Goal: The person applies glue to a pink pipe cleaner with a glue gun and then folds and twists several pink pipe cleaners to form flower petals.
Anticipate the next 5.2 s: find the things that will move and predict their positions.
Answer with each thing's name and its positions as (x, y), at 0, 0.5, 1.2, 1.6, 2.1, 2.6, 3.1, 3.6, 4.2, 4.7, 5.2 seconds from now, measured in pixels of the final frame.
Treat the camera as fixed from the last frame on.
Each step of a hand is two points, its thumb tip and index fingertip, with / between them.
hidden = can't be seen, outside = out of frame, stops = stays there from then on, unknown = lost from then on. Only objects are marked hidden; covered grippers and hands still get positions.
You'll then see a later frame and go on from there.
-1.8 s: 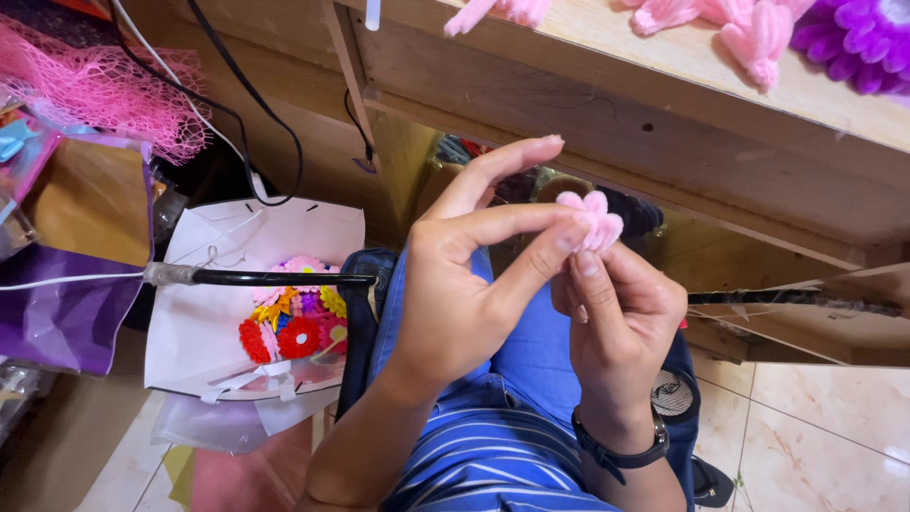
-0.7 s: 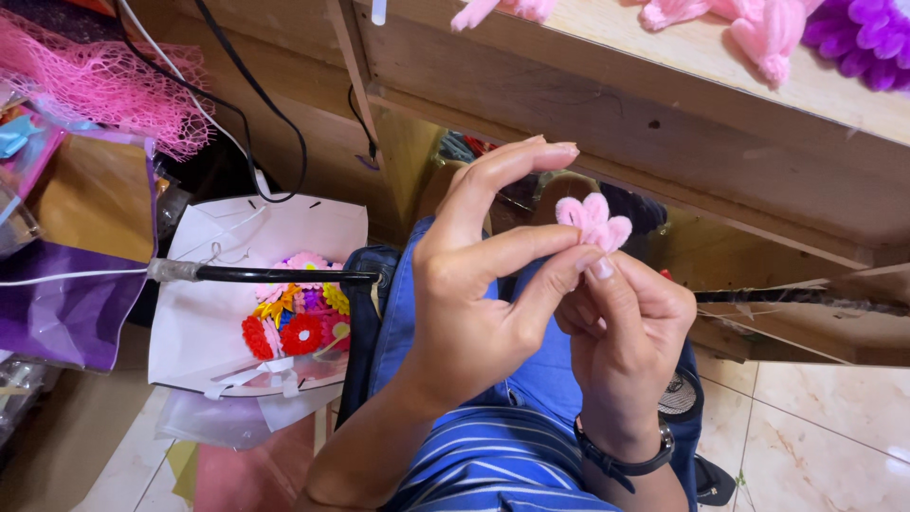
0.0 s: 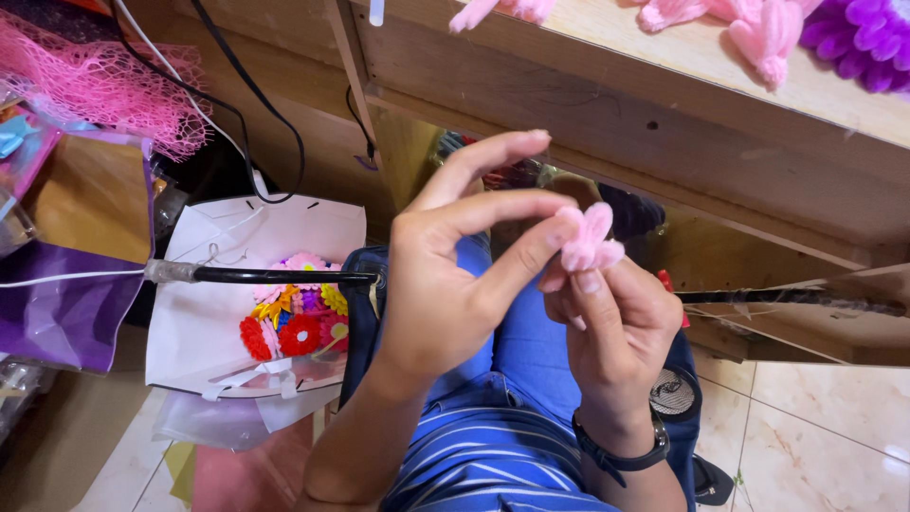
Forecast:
pink three-lobed pipe cleaner petal: (589, 239) (605, 228) outside outside outside stops
pink pipe cleaner: hidden hidden hidden hidden hidden hidden hidden hidden outside outside (424, 9)
left hand: (562, 222)/(570, 203) (540, 211)/(560, 188) outside outside (772, 306)/(736, 273) (697, 323)/(678, 338) (560, 128)/(571, 119) (590, 113)/(602, 125) (486, 3)/(483, 14) outside/(462, 2) (285, 139)/(253, 135)
right hand: (584, 275)/(554, 269) (600, 263)/(569, 289) (613, 239)/(588, 257) (618, 222)/(607, 235) (589, 201)/(563, 231) (539, 232)/(522, 232) (659, 184)/(637, 230) (639, 185)/(615, 196) (589, 142)/(562, 91) (485, 50)/outside (497, 33)/outside

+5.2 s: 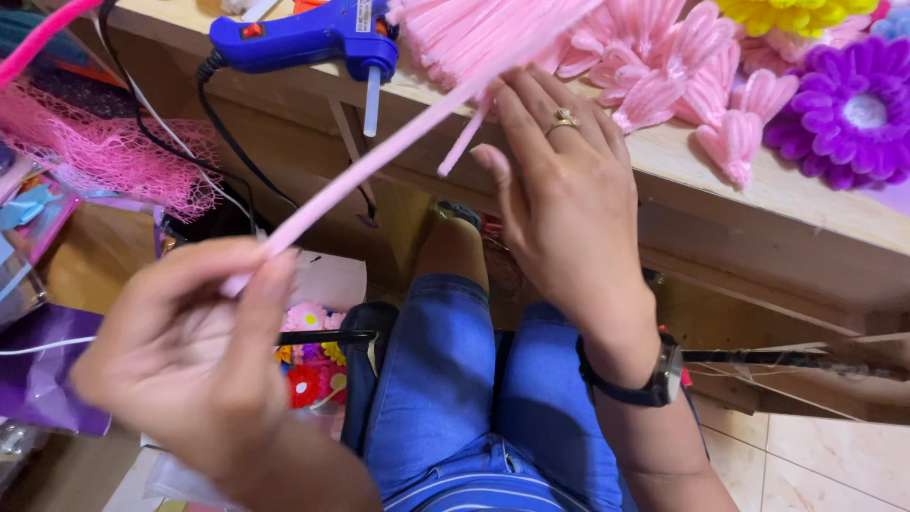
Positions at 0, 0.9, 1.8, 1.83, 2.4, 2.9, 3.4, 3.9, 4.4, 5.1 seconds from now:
pink pipe cleaner: (412, 131) (567, 348) (533, 320) (530, 319) (548, 394) (532, 401) (571, 334) (578, 337) (591, 371) (600, 372)
right hand: (480, 145)/(495, 84) (594, 354)/(483, 284) (510, 353)/(514, 341) (510, 350)/(520, 315) (549, 327)/(556, 295) (563, 323)/(574, 296) (569, 335)/(575, 319) (628, 299)/(615, 299) (659, 267)/(651, 270) (672, 256)/(662, 264)

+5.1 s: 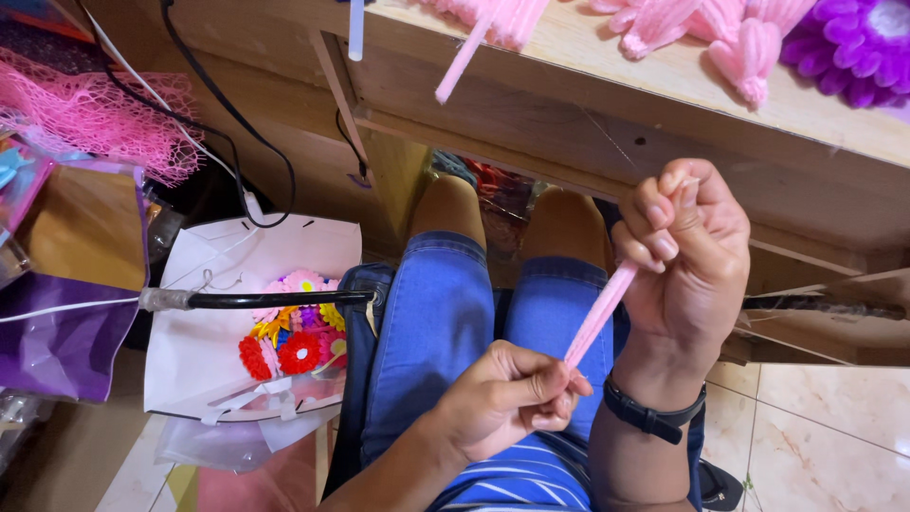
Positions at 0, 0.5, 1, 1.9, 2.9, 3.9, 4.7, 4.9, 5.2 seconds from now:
pink pipe cleaner: (601, 311) (579, 298) (565, 271) (574, 266) (590, 271) (590, 265) (599, 259) (600, 273) (596, 302)
left hand: (564, 376)/(585, 392) (582, 401)/(594, 370) (578, 316)/(576, 309) (580, 286)/(564, 320) (565, 305)/(561, 268) (601, 297)/(595, 271) (576, 299)/(595, 291) (572, 318)/(584, 271) (588, 339)/(605, 274)
right hand: (679, 184)/(667, 193) (616, 179)/(608, 177) (576, 229)/(567, 233) (572, 262)/(577, 251) (625, 240)/(636, 228) (614, 230)/(630, 229) (639, 204)/(655, 199) (637, 214)/(635, 210) (624, 238)/(612, 235)

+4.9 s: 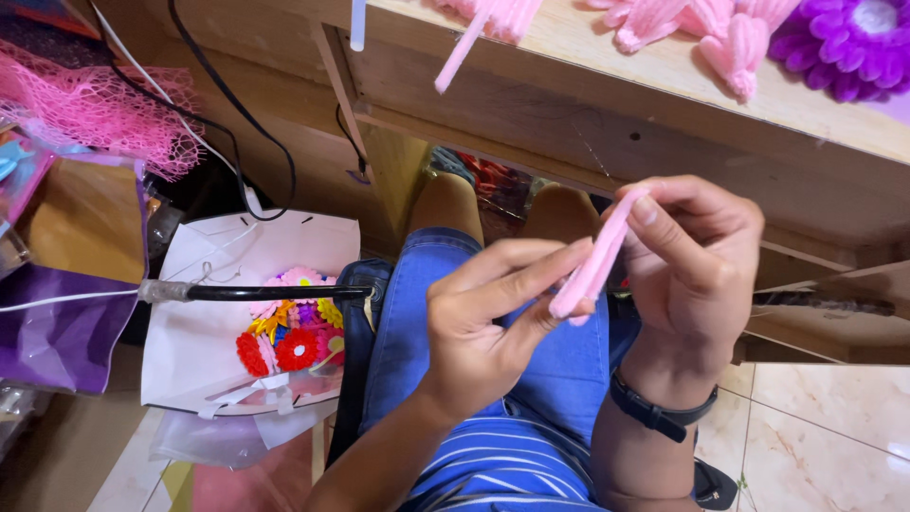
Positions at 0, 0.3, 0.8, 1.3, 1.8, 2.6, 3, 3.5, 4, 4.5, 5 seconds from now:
pink pipe cleaner: (599, 259) (594, 287) (600, 309) (593, 298) (601, 293) (598, 288) (596, 251) (608, 240) (618, 243) (636, 326) (629, 300)
left hand: (571, 300)/(582, 254) (586, 320)/(603, 258) (577, 314)/(588, 292) (580, 303)/(581, 285) (595, 306)/(594, 299) (589, 262)/(594, 256) (599, 282)/(586, 225) (576, 257)/(589, 214) (580, 249)/(597, 219) (630, 301)/(610, 307) (628, 259)/(583, 275)
right hand: (634, 204)/(633, 200) (622, 226)/(610, 224) (630, 266)/(607, 249) (613, 258)/(600, 241) (611, 259)/(601, 245) (620, 252)/(614, 239) (628, 229)/(634, 215) (635, 237)/(640, 222) (651, 249)/(633, 232) (651, 338)/(611, 343) (619, 335)/(597, 354)

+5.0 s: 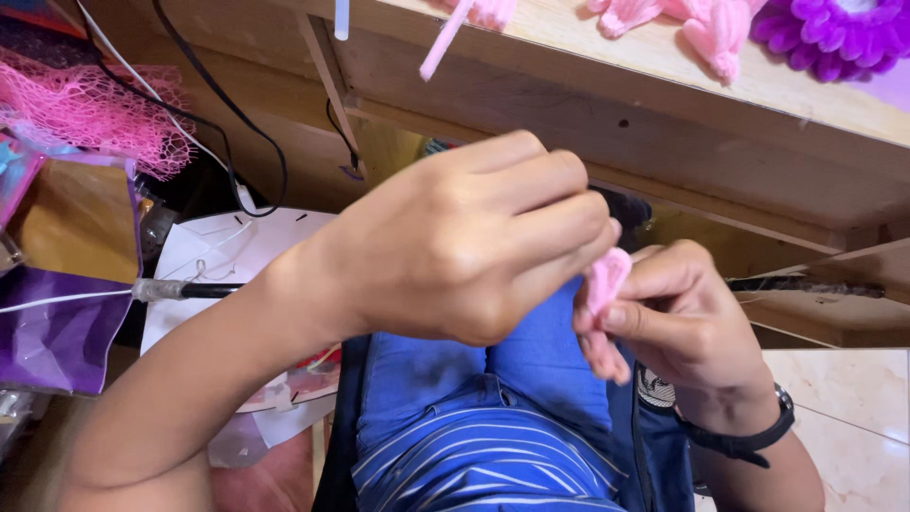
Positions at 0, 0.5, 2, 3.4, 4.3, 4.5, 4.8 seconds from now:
pink pipe cleaner: (606, 280) (599, 266) (593, 249) (597, 237) (565, 210) (586, 220) (590, 212)
left hand: (598, 235)/(558, 255) (575, 230)/(561, 263) (584, 249)/(575, 286) (594, 250)/(579, 203) (572, 233)/(582, 207) (593, 244)/(601, 237) (599, 235)/(585, 256)
right hand: (599, 317)/(579, 336) (588, 290)/(574, 322) (588, 280)/(565, 304) (583, 265)/(579, 247) (575, 259)/(588, 217) (575, 213)/(586, 206) (572, 204)/(583, 207)

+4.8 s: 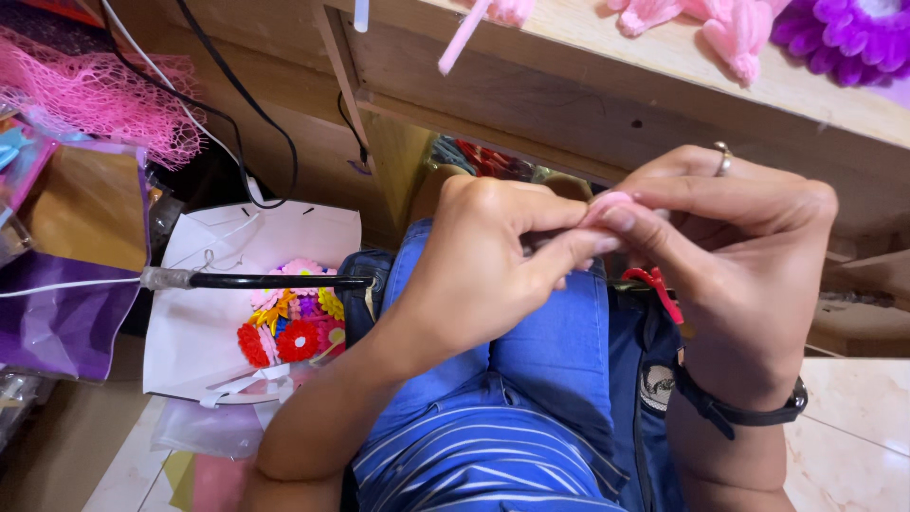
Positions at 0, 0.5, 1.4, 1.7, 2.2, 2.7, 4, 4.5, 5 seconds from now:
pink pipe cleaner: (609, 209) (622, 167) (606, 187) (606, 189) (609, 198) (605, 203) (604, 192) (620, 196) (615, 185)
blue hot glue gun: (361, 14) (403, 111) (483, 297) (482, 297) (470, 297) (468, 300) (443, 333) outside hidden
right hand: (591, 201)/(601, 204) (643, 142)/(617, 160) (626, 172)/(595, 200) (625, 179)/(593, 202) (635, 182)/(595, 214) (624, 184)/(586, 200) (630, 171)/(588, 200) (647, 174)/(604, 192) (642, 161)/(600, 188)

